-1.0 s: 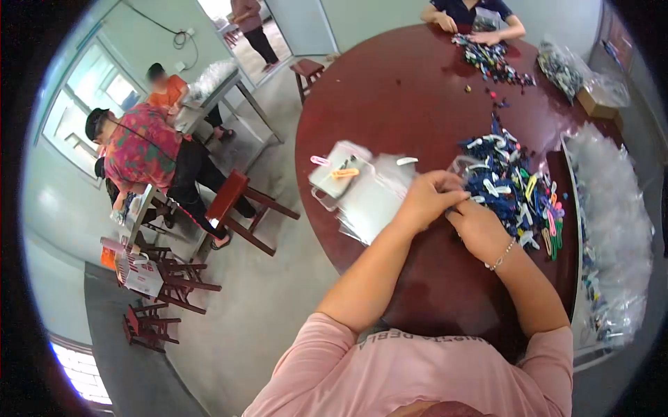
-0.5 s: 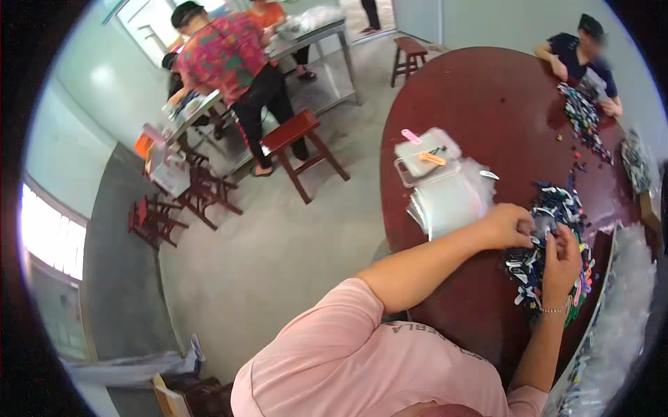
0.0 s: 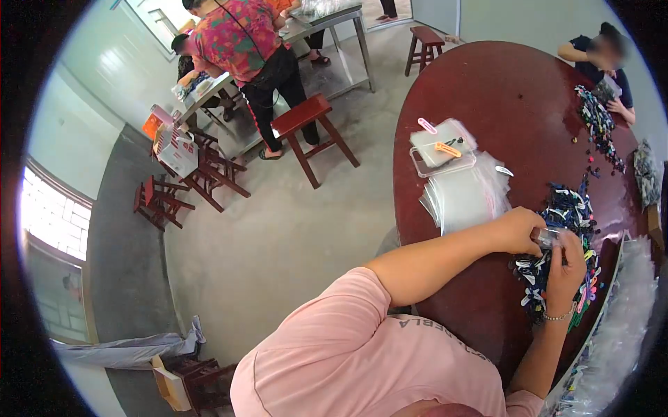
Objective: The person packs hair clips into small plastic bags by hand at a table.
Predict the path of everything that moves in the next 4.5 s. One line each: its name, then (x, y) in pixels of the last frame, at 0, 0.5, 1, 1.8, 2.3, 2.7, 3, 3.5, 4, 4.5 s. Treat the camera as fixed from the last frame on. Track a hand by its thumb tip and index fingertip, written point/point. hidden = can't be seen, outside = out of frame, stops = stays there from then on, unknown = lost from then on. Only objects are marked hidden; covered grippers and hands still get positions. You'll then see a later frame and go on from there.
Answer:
small clear plastic bag: (545, 238) (546, 240) (539, 187) (543, 193) (539, 185) (539, 188) (545, 219) (551, 236) (586, 368) (571, 397)
dark blue hair clip: hidden hidden hidden (520, 232) (519, 224) (552, 219) (560, 218) hidden hidden hidden
left hand: (536, 257)/(540, 236) (537, 257)/(542, 235) (543, 212)/(538, 203) (544, 220)/(541, 209) (544, 209)/(539, 202) (540, 213)/(540, 204) (545, 242)/(546, 230) (557, 236)/(561, 240) (556, 251)/(556, 249) (552, 236)/(553, 234)
right hand: (558, 245)/(562, 232) (557, 245)/(559, 239) (540, 259)/(541, 248) (531, 245)/(533, 239) (520, 234)/(524, 226) (550, 225)/(556, 222) (561, 220)/(564, 210) (560, 250)/(566, 229) (596, 372)/(596, 372) unknown

